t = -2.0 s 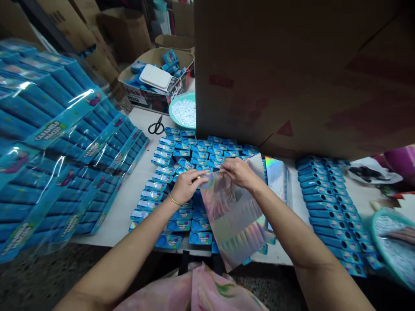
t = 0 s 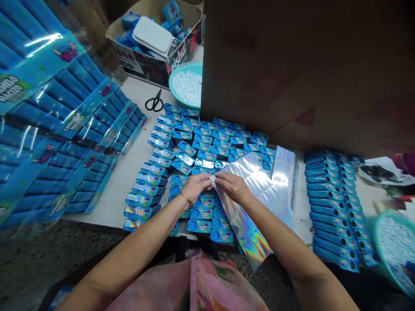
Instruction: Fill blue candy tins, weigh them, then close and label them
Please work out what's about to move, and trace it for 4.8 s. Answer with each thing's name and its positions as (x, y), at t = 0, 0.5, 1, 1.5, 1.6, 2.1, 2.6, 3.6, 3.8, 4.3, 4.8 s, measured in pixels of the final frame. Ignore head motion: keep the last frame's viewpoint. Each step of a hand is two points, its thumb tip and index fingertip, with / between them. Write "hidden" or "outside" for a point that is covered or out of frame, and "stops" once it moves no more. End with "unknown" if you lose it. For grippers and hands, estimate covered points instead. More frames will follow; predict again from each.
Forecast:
holographic sticker sheet: (254, 206) (251, 197) (251, 197) (251, 197) (251, 197) (251, 197) (251, 197) (247, 205) (239, 193) stops
small holographic sticker strip: (213, 180) (190, 173) (160, 149) (165, 118) (166, 116) (167, 116) hidden hidden hidden hidden hidden
small holographic sticker strip: hidden hidden hidden hidden hidden hidden hidden (207, 176) (211, 167) (176, 132) (166, 108)
left hand: (214, 180)/(215, 176) (171, 173)/(183, 170) (150, 147)/(155, 146) (160, 111)/(159, 114) (162, 110)/(160, 113) (168, 116)/(165, 116) unknown
right hand: (220, 185)/(214, 181) (201, 173)/(202, 177) (167, 146)/(172, 149) (172, 116)/(173, 120) (173, 116)/(173, 118) (176, 115)/(177, 116) (215, 127)/(211, 122) (215, 180)/(211, 179) (220, 160)/(218, 164) (185, 127)/(185, 129) (174, 107)/(174, 109)

